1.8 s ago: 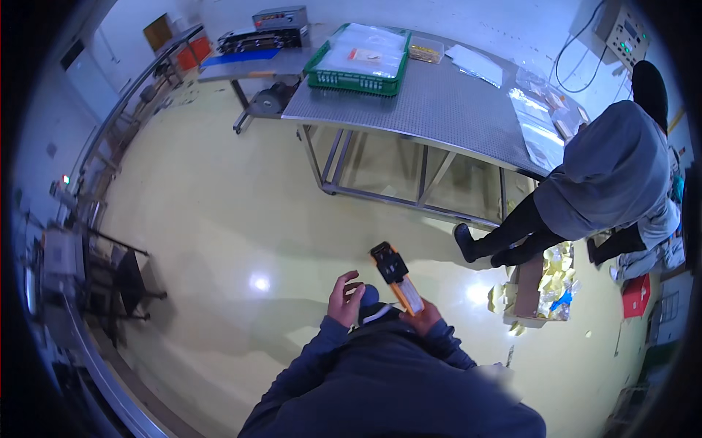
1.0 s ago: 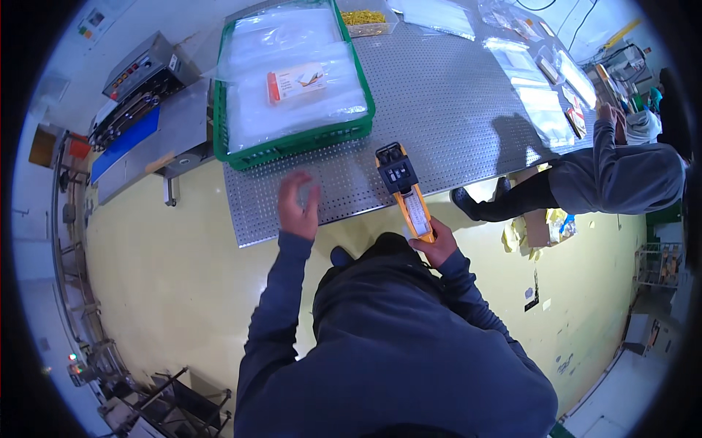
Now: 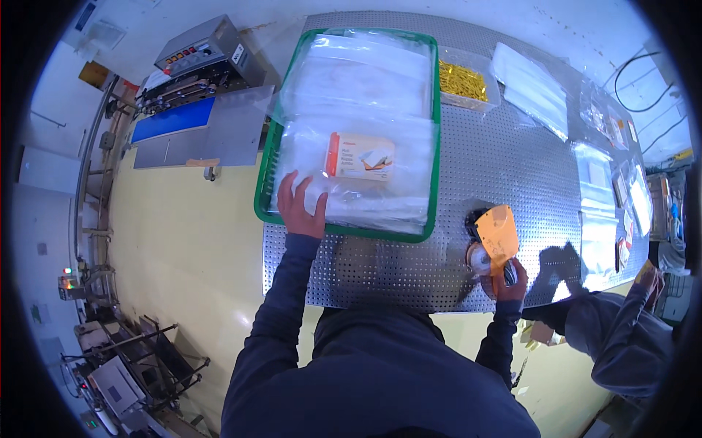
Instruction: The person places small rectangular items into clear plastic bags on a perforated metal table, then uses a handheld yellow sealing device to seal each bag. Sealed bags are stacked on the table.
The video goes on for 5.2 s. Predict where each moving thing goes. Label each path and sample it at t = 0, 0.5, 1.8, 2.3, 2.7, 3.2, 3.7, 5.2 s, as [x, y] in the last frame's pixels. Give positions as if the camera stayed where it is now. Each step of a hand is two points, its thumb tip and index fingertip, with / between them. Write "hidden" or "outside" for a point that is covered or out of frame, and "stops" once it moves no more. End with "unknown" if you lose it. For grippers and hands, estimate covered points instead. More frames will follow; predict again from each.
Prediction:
green plastic crate of bags: [353, 131] [353, 131] [353, 131] [353, 131] [353, 131] [348, 129] [363, 108] [364, 110]
stack of clear labeled bags: [360, 162] [360, 162] [360, 162] [369, 164] [370, 168] [414, 140] [480, 307] [379, 257]
left hand: [324, 197]/[311, 178] [333, 197]/[314, 175] [335, 201]/[318, 182] [336, 201]/[320, 181] [338, 199]/[320, 182] [355, 245]/[351, 221] [367, 198]/[359, 174] [335, 261]/[325, 242]
right hand: [501, 271]/[513, 260] [339, 176]/[338, 156] [373, 107]/[374, 95] [365, 138]/[374, 112] [371, 146]/[373, 121] [467, 106]/[470, 88] [543, 304]/[554, 286] [429, 251]/[450, 238]

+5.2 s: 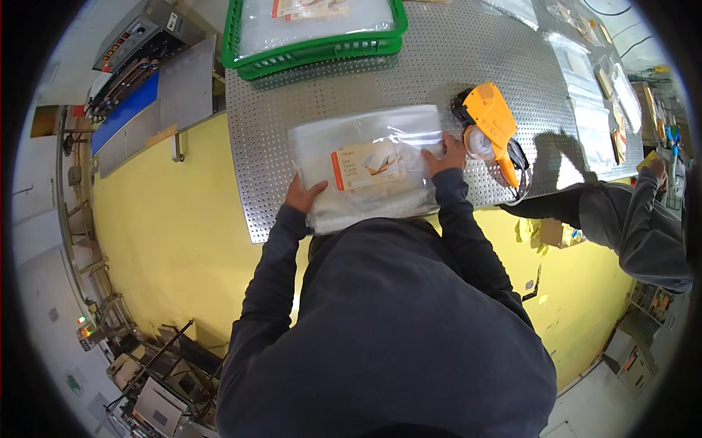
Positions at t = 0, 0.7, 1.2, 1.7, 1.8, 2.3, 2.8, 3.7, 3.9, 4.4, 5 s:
yellow handheld labeling gun: [489, 123] [489, 123] [489, 123] [489, 123] [489, 123] [489, 121] [497, 139] [423, 155] [415, 158] [488, 127] [486, 135]
stack of clear labeled bags: [371, 168] [369, 168] [375, 154] stops
clear bag with orange label: [371, 165] [369, 166] [375, 150] stops
left hand: [324, 184]/[308, 167] [336, 202]/[315, 182] [336, 177]/[319, 159] [387, 190]/[394, 161] unknown
right hand: [423, 153]/[442, 135] [422, 165]/[444, 149] [427, 157]/[448, 131] [421, 168]/[421, 156] [460, 157]/[465, 146] [497, 162]/[509, 148] [475, 189]/[483, 175] [458, 181]/[455, 158] [453, 180]/[451, 161] [510, 166]/[511, 152] [477, 177]/[496, 164]

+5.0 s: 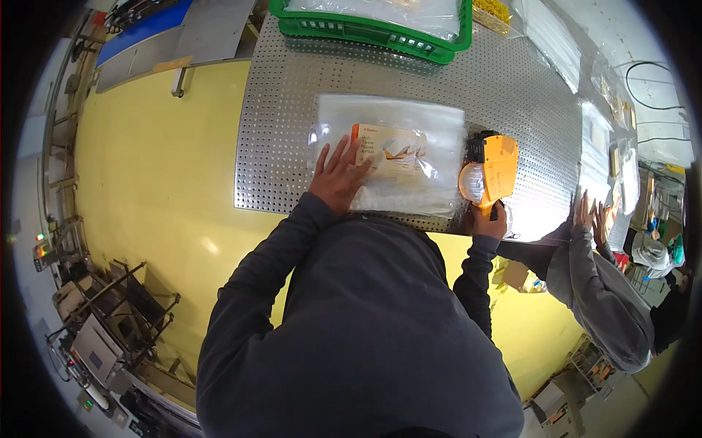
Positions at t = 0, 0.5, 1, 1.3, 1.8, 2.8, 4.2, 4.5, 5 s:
yellow handheld labeling gun: [494, 169] [492, 173] [489, 173] [490, 172] [488, 172] [485, 160] [504, 174] [442, 171] [457, 169]
clear bag with orange label: [388, 150] [388, 150] [385, 151] [391, 148] [397, 90] [371, 50] [394, 58] stops
left hand: [359, 184]/[371, 159] [346, 179]/[348, 161] [338, 171]/[341, 162] [325, 87]/[324, 80] [321, 121]/[319, 121] [335, 36]/[333, 31] [351, 187]/[357, 157] stops
right hand: [473, 204]/[493, 198] [472, 205]/[493, 201] [472, 206]/[493, 201] [471, 205]/[493, 201] [471, 205]/[491, 202] [468, 195]/[482, 193] [487, 220]/[495, 203] [472, 204]/[476, 182] [498, 192]/[502, 170]

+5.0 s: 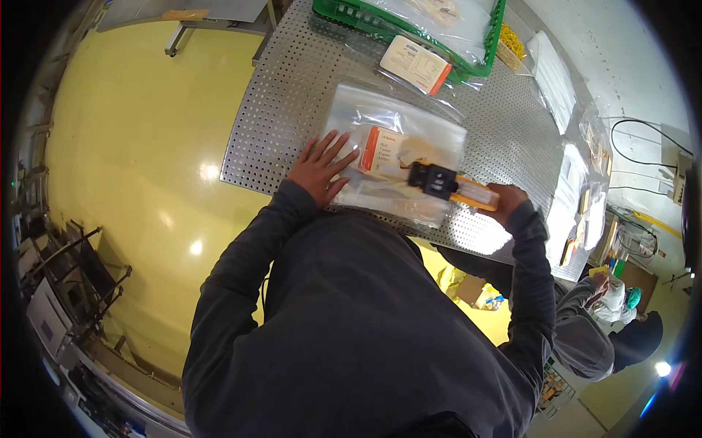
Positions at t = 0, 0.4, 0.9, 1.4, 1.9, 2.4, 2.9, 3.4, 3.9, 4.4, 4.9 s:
yellow handheld labeling gun: [445, 183] [495, 191] [518, 218] [423, 196] [462, 186] [525, 211] [420, 200] [461, 194] [517, 213] [445, 200] [412, 185]
clear bag with orange label: [393, 153] [393, 153] [402, 156] [424, 63] [424, 63] [424, 63] hidden hidden hidden hidden hidden
clear bag with orange label: hidden hidden hidden [396, 156] [396, 156] [395, 154] [423, 64] [423, 64] [423, 64] hidden hidden
clear bag with orange label: hidden hidden hidden hidden hidden hidden [395, 155] [395, 155] [392, 158] [431, 64] [419, 64]
left hand: [346, 179]/[358, 151] [345, 180]/[358, 156] [368, 129]/[365, 125] [361, 181]/[359, 143] [355, 186]/[362, 154] [361, 155]/[365, 148] [356, 173]/[363, 143] [351, 190]/[360, 155] [344, 172]/[355, 162] [344, 30]/[337, 24] [352, 189]/[360, 150]
right hand: [481, 210]/[488, 191] [481, 227]/[484, 225] [482, 250]/[493, 235] [461, 216]/[465, 199] [486, 216]/[490, 196] [500, 250]/[510, 235] [462, 223]/[457, 209] [481, 231]/[487, 214] [486, 241]/[494, 233] [453, 241]/[463, 221] [454, 209]/[455, 197]

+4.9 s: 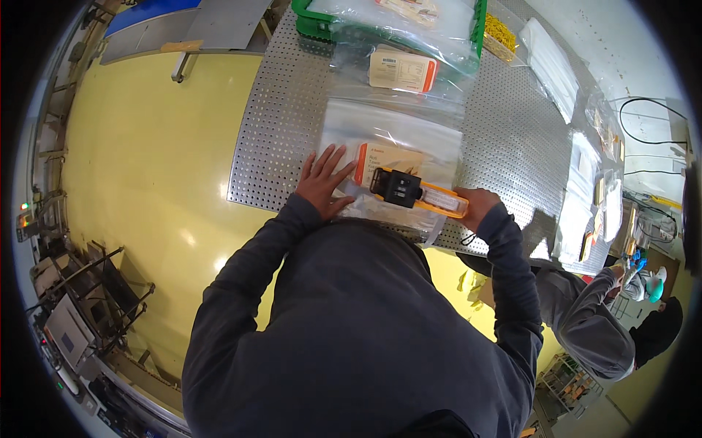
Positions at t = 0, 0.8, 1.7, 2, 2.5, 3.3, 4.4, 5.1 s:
yellow handheld labeling gun: [412, 192] [484, 185] [484, 184] [485, 181] [484, 182] [489, 183] stops
clear bag with orange label: [389, 166] [389, 166] [389, 169] [406, 120] [403, 73] stops
left hand: [353, 200]/[356, 162] [352, 201]/[378, 182] [350, 174]/[355, 169] [362, 99]/[365, 100] [351, 92]/[351, 72] [338, 163]/[344, 126] unknown
right hand: [456, 213]/[458, 200] [470, 219]/[487, 212] [464, 215]/[484, 213] [466, 213]/[486, 212] [465, 213]/[484, 212] [468, 213]/[486, 212] [470, 207]/[488, 207] [469, 205]/[487, 206]

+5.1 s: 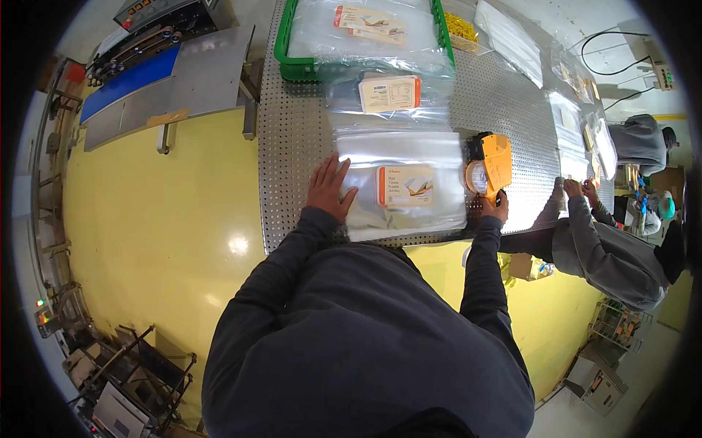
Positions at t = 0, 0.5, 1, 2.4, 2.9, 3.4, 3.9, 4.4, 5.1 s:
left hand: [354, 190]/[347, 161] [345, 193]/[338, 165] [337, 191]/[325, 165] unknown
right hand: [480, 194]/[496, 189] [478, 196]/[489, 190] [499, 193]/[490, 193] [362, 94]/[362, 96] [367, 97]/[366, 96] [464, 147]/[461, 142] [488, 197]/[488, 199] stops

